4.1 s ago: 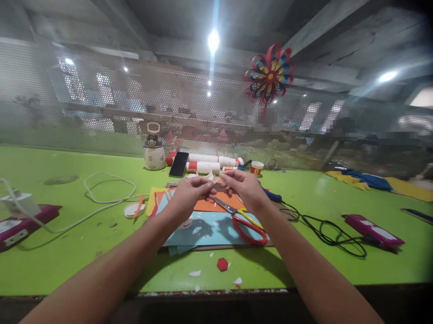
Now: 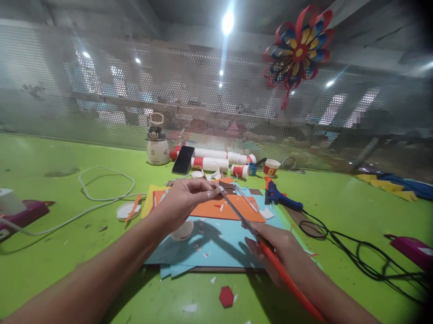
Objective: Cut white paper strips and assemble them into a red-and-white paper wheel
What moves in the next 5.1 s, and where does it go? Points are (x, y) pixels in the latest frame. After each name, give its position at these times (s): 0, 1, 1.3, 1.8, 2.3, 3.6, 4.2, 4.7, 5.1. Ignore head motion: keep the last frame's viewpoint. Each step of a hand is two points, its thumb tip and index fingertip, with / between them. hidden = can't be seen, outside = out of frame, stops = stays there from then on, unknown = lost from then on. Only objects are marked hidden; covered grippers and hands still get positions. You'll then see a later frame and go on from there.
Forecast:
red and yellow scissors: (264, 246) (266, 230) (256, 232) (260, 242) (286, 253) stops
small white and red paper strip: (220, 188) (214, 190) (211, 184) (218, 187) (222, 191) hidden hidden hidden hidden
left hand: (220, 193)/(216, 199) (216, 192)/(214, 196) (210, 188)/(209, 188) (217, 190)/(218, 194) (225, 197)/(227, 203) (206, 192)/(208, 194) (330, 273)/(337, 281) unknown
right hand: (251, 241)/(245, 243) (253, 225)/(251, 224) (252, 231)/(251, 223) (249, 221)/(245, 217) (224, 192)/(224, 196) (218, 213)/(217, 219) (220, 207)/(217, 206) (221, 207)/(215, 210) (218, 207)/(220, 210)

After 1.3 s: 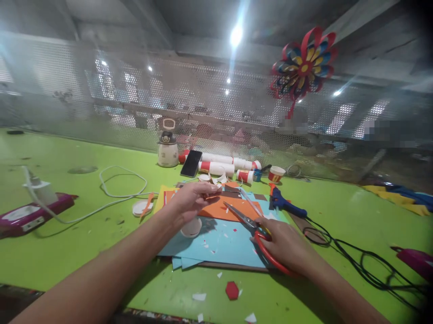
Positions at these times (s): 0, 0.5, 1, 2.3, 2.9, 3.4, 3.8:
red and yellow scissors: (260, 234) (264, 241) (289, 250) stops
small white and red paper strip: (221, 186) (226, 189) (230, 192) hidden hidden hidden hidden
left hand: (220, 189)/(219, 189) (226, 192)/(227, 195) (233, 197)/(235, 203) (216, 193)/(217, 195) (332, 278)/(339, 285) unknown
right hand: (256, 233)/(255, 226) (255, 222)/(251, 218) (233, 193)/(232, 197) (225, 214)/(224, 219) (227, 208)/(225, 207) (229, 208)/(223, 210) (226, 208)/(227, 211)

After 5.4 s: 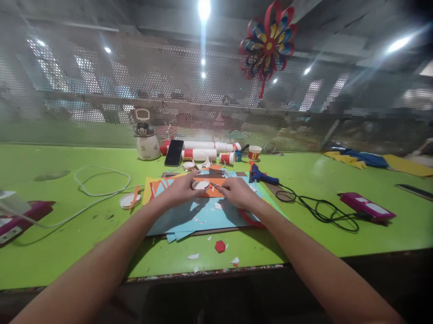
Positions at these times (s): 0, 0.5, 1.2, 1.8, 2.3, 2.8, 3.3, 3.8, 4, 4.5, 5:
blue hot glue gun: (261, 176) (261, 176) (261, 176) (258, 174) (260, 162) (237, 170) (232, 181) stops
round white paper wheel with red stripe: hidden (213, 190) (214, 182) (201, 179) (202, 183) (202, 182) (206, 183) stops
right hand: (216, 187)/(222, 195) (215, 183)/(212, 187) (219, 172)/(214, 175) (260, 177)/(261, 172) (260, 165)/(261, 161) (242, 181)/(240, 188) (234, 191)/(234, 193) (235, 189)/(233, 192) (234, 189)/(229, 189) (235, 188)/(236, 196) (234, 188)/(236, 197)

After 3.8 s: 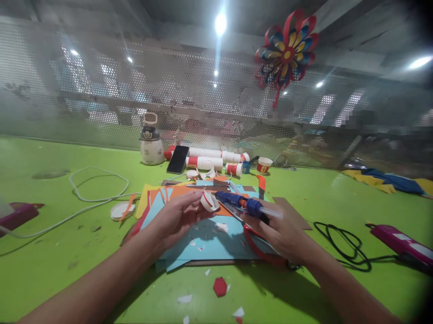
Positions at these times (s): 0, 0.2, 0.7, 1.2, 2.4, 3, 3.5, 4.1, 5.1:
blue hot glue gun: (242, 203) (241, 202) (242, 202) (241, 203) (241, 205) (246, 198) (263, 190) (262, 181) (260, 181)
right hand: (243, 213)/(240, 216) (242, 213)/(235, 212) (243, 212)/(243, 222) (243, 212)/(243, 223) (242, 217)/(238, 216) (248, 208)/(248, 214) (262, 194)/(263, 189) (265, 186)/(266, 181) (261, 183)/(259, 179)

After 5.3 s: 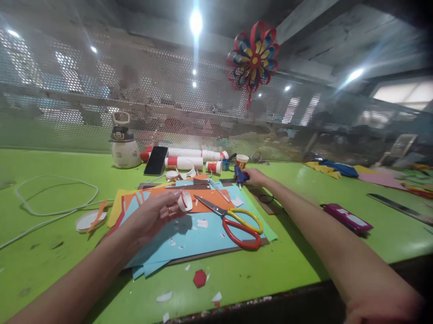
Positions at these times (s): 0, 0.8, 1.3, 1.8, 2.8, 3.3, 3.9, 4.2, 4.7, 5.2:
blue hot glue gun: (241, 176) (251, 177) (251, 191) (254, 194) stops
round white paper wheel with red stripe: (185, 202) (188, 204) (187, 205) (184, 202) (190, 208) (202, 217) (203, 218) stops
small white and red paper strip: (202, 223) (202, 223) (202, 223) (202, 223) (202, 223) (208, 210) (210, 209) hidden hidden hidden
left hand: (183, 196)/(188, 195) (185, 198)/(190, 197) (183, 197)/(187, 197) (180, 194)/(186, 196) (187, 200)/(194, 202) (197, 208)/(208, 209) (198, 207)/(209, 210) stops
right hand: (242, 180)/(241, 176) (250, 186)/(251, 182) (254, 194)/(254, 189) (212, 211)/(213, 216) (212, 202)/(210, 205) (215, 205)/(209, 209) (215, 209)/(207, 210) (212, 212)/(203, 204) stops

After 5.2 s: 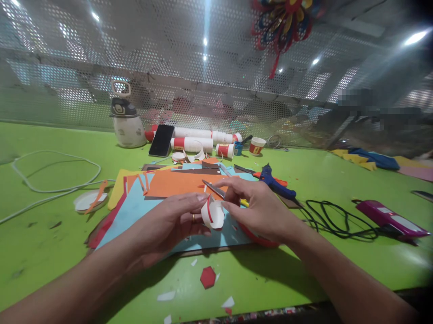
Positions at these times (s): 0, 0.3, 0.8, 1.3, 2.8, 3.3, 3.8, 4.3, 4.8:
round white paper wheel with red stripe: (212, 213) (213, 214) (213, 213) (210, 207) (213, 211) (213, 211) (213, 209) (214, 213) (210, 205)
small white and red paper strip: hidden hidden (219, 203) (218, 200) (219, 200) (219, 200) (221, 195) (223, 198) (219, 192)
left hand: (208, 197)/(221, 204) (210, 199)/(223, 203) (212, 199)/(218, 202) (205, 193)/(213, 200) (208, 196)/(217, 202) (209, 197)/(219, 201) (208, 195)/(215, 198) (210, 200)/(214, 202) (200, 192)/(215, 192)
right hand: (227, 204)/(212, 188) (227, 205)/(212, 191) (224, 204)/(215, 203) (224, 205)/(219, 199) (222, 196)/(225, 205) (220, 194)/(222, 199) (220, 199)/(220, 203) (222, 203)/(220, 207) (226, 187)/(226, 194)

